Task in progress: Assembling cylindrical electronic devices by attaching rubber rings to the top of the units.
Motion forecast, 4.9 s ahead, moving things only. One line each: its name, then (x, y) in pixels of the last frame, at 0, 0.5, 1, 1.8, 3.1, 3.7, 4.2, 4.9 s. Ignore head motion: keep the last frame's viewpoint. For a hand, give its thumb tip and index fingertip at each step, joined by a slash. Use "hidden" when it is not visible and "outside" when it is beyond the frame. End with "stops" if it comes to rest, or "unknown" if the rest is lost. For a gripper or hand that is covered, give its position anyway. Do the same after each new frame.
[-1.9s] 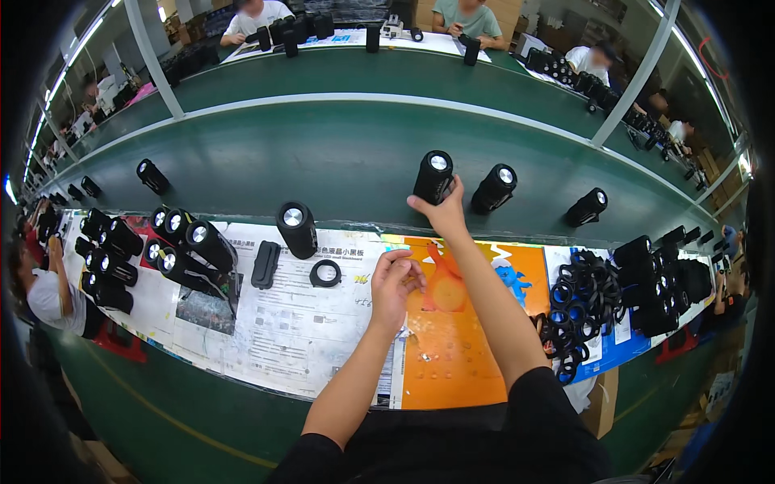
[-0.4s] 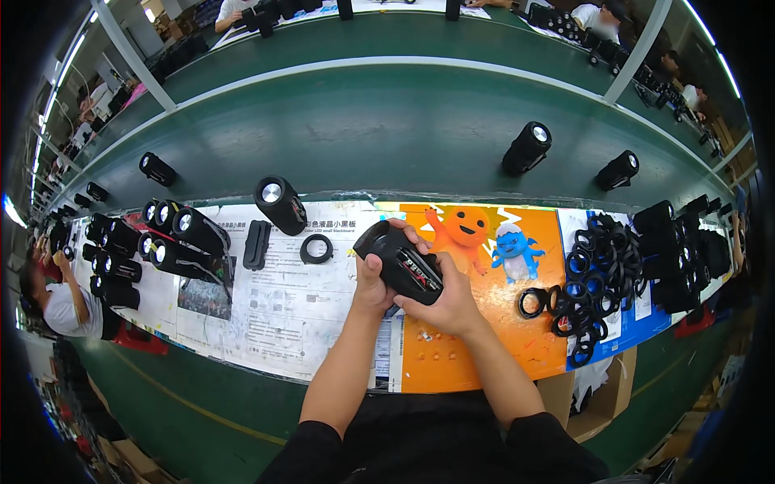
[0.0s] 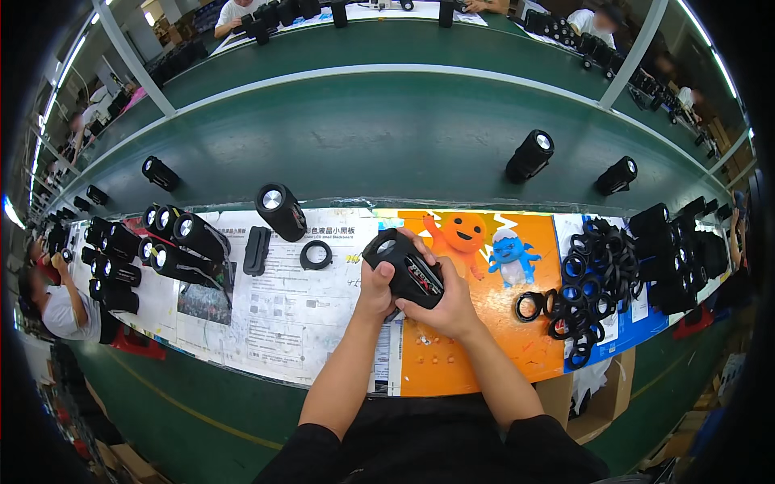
black cylindrical speaker: (404, 267) (410, 262) (443, 279) (448, 292) (459, 298) (457, 298) (459, 304) (444, 286)
black rubber ring: (528, 307) (528, 307) (528, 307) (509, 276) (469, 282) (470, 281) (467, 291) (437, 246)
left hand: (388, 264)/(409, 233) (393, 261)/(415, 228) (432, 266)/(440, 245) (459, 294)/(456, 261) (480, 314)/(476, 259) (482, 318)/(475, 256) (472, 295)/(476, 268) (425, 246)/(446, 243)
right hand: (400, 303)/(427, 270) (405, 294)/(433, 260) (421, 308)/(460, 277) (503, 289)/(510, 274) (493, 304)/(489, 289) (486, 300)/(482, 285) (478, 310)/(479, 284) (487, 270)/(483, 263)

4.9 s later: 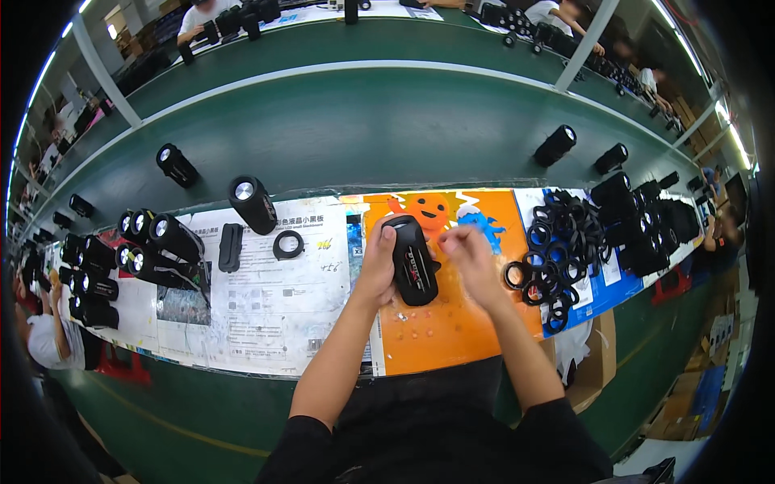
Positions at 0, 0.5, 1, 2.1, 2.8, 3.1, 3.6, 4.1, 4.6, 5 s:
black cylindrical speaker: (412, 260) (426, 208) (440, 129) (545, 134) stops
black cylindrical speaker: (177, 165) (177, 165) (177, 165) (342, 217) (390, 240) (377, 247) (374, 248) (379, 251) (384, 247) (385, 245)
left hand: (389, 224)/(410, 221) (391, 223)/(378, 201) (259, 216)/(256, 211) (300, 188)/(291, 153) (408, 247)/(400, 216) (387, 240)/(383, 212) (370, 241)/(381, 215) (376, 247)/(390, 219) (390, 244)/(394, 218) (392, 244)/(392, 217)
right hand: (451, 242)/(447, 237) (450, 203)/(456, 189) (450, 130)/(449, 102) (386, 263)/(416, 185) (392, 273)/(398, 225) (384, 275)/(397, 227) (380, 286)/(390, 244) (383, 285)/(395, 241) (384, 282)/(396, 232) (383, 280)/(395, 231)

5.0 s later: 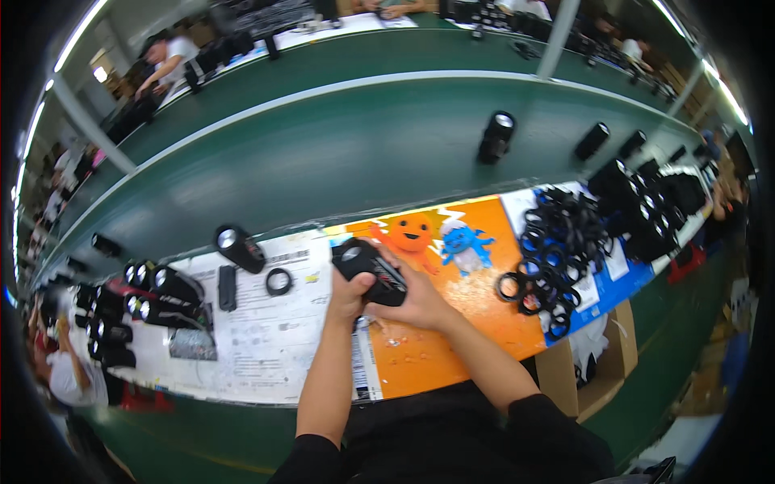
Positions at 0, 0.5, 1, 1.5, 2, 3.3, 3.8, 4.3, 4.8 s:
black cylindrical speaker: (371, 272) (375, 286) (379, 278) (387, 276) (384, 275) (382, 278) (382, 276) (381, 279) (378, 282)
black rubber ring: hidden hidden (527, 263) (459, 255) (443, 261) (384, 244) (382, 244) (375, 249) (377, 257)
left hand: (370, 275)/(371, 245) (383, 297)/(369, 247) (364, 263)/(389, 235) (383, 256)/(399, 237) (380, 254)/(395, 235) (371, 256)/(403, 238) (367, 254)/(398, 234) (372, 249)/(393, 238) (364, 259)/(392, 249)
right hand: (369, 309)/(378, 258) (464, 273)/(466, 257) (531, 273)/(532, 270) (462, 257)/(465, 254) (448, 273)/(452, 266) (398, 259)/(399, 247) (395, 254)/(402, 245) (389, 268)/(397, 257) (364, 181)/(389, 210)

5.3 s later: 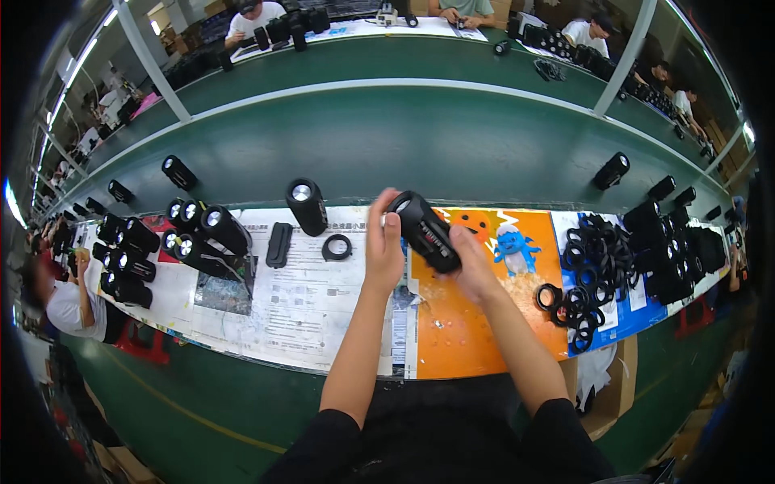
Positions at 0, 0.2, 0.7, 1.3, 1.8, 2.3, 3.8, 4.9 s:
black cylindrical speaker: (425, 232) (453, 176) (483, 168) stops
black cylindrical speaker: (306, 207) (307, 205) (402, 326) (439, 399) (438, 370) (441, 374) (443, 373) (450, 377)
left hand: (386, 213)/(385, 193) (327, 203)/(289, 191) (397, 316)/(391, 279) (447, 379)/(443, 373) (440, 335)/(437, 330) (438, 331)/(440, 327) (434, 331)/(435, 324) (446, 344)/(445, 338)
right hand: (454, 223)/(437, 229) (472, 163)/(473, 176) (461, 331)/(462, 295) (460, 382)/(461, 368) (452, 340)/(456, 333) (453, 340)/(461, 331) (452, 342)/(458, 335) (451, 348)/(458, 339)

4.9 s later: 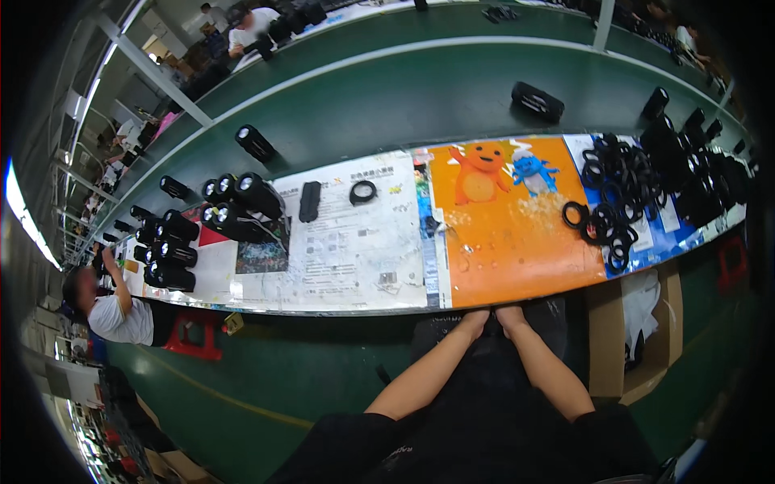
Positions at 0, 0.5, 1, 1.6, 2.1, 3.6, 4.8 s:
black cylindrical speaker: (493, 327) (488, 328) (484, 329) (497, 340) (510, 355) (543, 330) (525, 324)
left hand: (486, 292)/(486, 288) (480, 282)/(479, 280) (482, 278)/(484, 275) (488, 305)/(499, 312) (505, 343)/(508, 323) (490, 270)/(495, 265) (515, 308)/(520, 290)
right hand: (489, 290)/(497, 284) (490, 280)/(500, 273) (492, 279)/(498, 270) (514, 312)/(499, 312) (521, 361)/(505, 338) (513, 325)/(549, 304) (523, 334)/(507, 317)

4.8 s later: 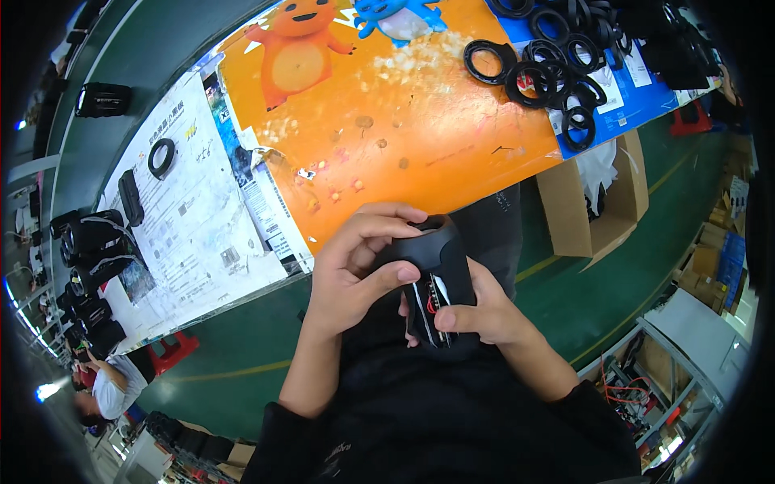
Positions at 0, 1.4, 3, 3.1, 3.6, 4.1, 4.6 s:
black cylindrical speaker: (436, 286) (420, 289) (417, 262) (421, 264) (420, 259) (402, 278) (406, 277)
left hand: (410, 264)/(412, 228) (420, 296)/(420, 210) (402, 309)/(384, 206) (403, 312)/(386, 221) (392, 294)/(383, 232) (377, 288)/(367, 235) (403, 294)/(380, 187)
right hand: (432, 317)/(409, 262) (408, 315)/(397, 261) (412, 299)/(420, 212) (427, 294)/(425, 213) (433, 294)/(422, 218) (406, 318)/(410, 228) (442, 230)/(385, 249)

